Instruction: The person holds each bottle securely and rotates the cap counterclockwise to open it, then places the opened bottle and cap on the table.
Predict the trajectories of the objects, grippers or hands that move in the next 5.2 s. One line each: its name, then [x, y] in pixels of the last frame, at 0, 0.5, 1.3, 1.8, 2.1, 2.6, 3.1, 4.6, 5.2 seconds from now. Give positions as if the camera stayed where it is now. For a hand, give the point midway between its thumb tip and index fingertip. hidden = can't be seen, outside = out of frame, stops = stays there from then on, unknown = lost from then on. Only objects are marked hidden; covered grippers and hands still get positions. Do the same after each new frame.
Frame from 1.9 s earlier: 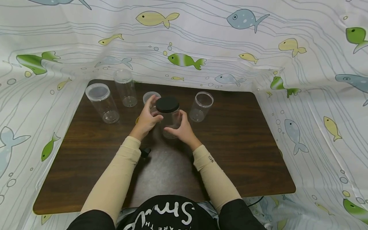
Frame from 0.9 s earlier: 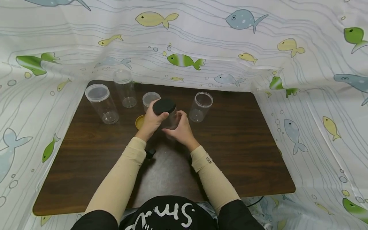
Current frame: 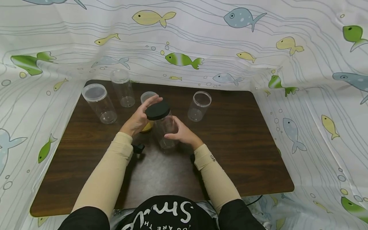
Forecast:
tall clear plastic jar: [164, 131] [165, 127] [166, 125] [162, 135] [164, 133] [165, 121] [163, 134] [166, 129] [165, 134]

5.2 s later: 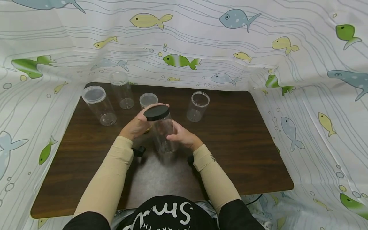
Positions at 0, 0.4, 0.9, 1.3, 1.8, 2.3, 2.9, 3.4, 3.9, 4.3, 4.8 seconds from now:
tall clear plastic jar: [163, 134] [165, 121] [165, 122] [164, 134] [165, 137] [163, 128] [164, 124] [167, 123] [169, 121] [174, 119] [180, 118]
black lid with white liner: [156, 112] [157, 107] [159, 105] [157, 111] [156, 115] [156, 109] [150, 102] [143, 103] [139, 106] [144, 113] [153, 127]
left hand: [151, 110] [153, 104] [150, 103] [144, 107] [152, 115] [152, 107] [147, 99] [140, 99] [138, 98] [146, 109] [153, 124]
right hand: [160, 128] [162, 122] [163, 120] [159, 130] [160, 133] [160, 125] [161, 124] [165, 123] [168, 121] [174, 117] [179, 119]

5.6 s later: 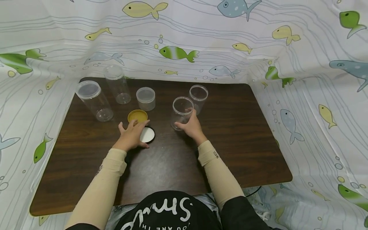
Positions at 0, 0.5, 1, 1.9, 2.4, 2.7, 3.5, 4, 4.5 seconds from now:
tall clear plastic jar: [182, 114] [188, 114] [200, 115] stops
short clear plastic jar: [146, 100] [146, 100] [146, 100] [146, 100] [146, 100] [146, 100] [158, 101] [167, 107] [161, 113]
translucent plastic lid: [145, 95] [145, 95] [145, 95] [145, 95] [145, 95] [145, 95] [158, 95] [167, 100] [157, 107]
left hand: [145, 134] [144, 136] [143, 136] [143, 136] [143, 135] [141, 137] [140, 137] [144, 122] [154, 105]
right hand: [178, 116] [185, 117] [196, 118] [183, 114] [152, 100] [147, 99] [157, 98] [166, 104] [157, 111]

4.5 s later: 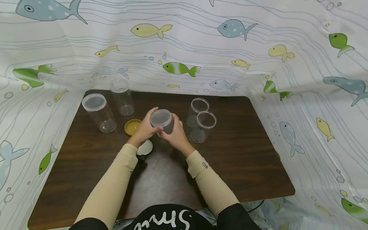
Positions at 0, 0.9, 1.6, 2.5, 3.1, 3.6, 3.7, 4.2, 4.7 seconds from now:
short clear plastic jar: [164, 124] [164, 129] [163, 132] [166, 126] [164, 132] [167, 126] [167, 126] [164, 133] [161, 137]
translucent plastic lid: [161, 118] [160, 121] [161, 123] [164, 119] [162, 123] [164, 119] [164, 119] [162, 123] [159, 127]
left hand: [158, 116] [159, 120] [161, 123] [158, 117] [162, 123] [162, 120] [163, 119] [156, 119] [158, 125]
right hand: [161, 122] [159, 129] [158, 130] [161, 126] [159, 130] [163, 126] [164, 126] [158, 131] [157, 134]

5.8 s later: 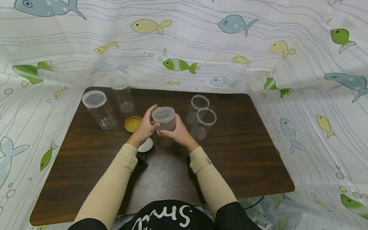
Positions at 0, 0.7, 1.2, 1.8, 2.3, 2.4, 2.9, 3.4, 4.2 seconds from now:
short clear plastic jar: [166, 122] [163, 131] [165, 122] [165, 123] [162, 136] [162, 135] [163, 128] [164, 123] [165, 139]
translucent plastic lid: [163, 114] [162, 120] [161, 115] [163, 113] [159, 124] [160, 124] [159, 119] [161, 116] [163, 127]
left hand: [155, 113] [158, 118] [159, 113] [154, 110] [158, 122] [156, 122] [159, 118] [157, 113] [162, 126]
right hand: [161, 122] [157, 128] [160, 122] [160, 122] [158, 133] [158, 133] [158, 127] [161, 123] [162, 138]

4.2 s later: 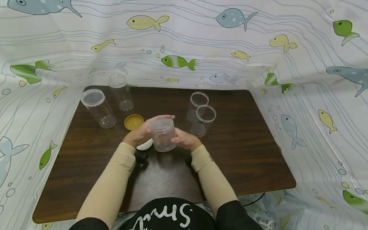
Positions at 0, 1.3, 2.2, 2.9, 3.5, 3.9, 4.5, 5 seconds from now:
short clear plastic jar: [163, 137] [168, 129] [174, 129] stops
translucent plastic lid: [162, 125] [148, 115] [142, 119] [139, 121] [127, 128] [122, 135] [116, 143] [114, 145]
left hand: [160, 124] [144, 115] [141, 116] [141, 121] [127, 127] [121, 134] [114, 144] [105, 140]
right hand: [161, 136] [161, 132] [171, 130] [173, 130] [174, 132] stops

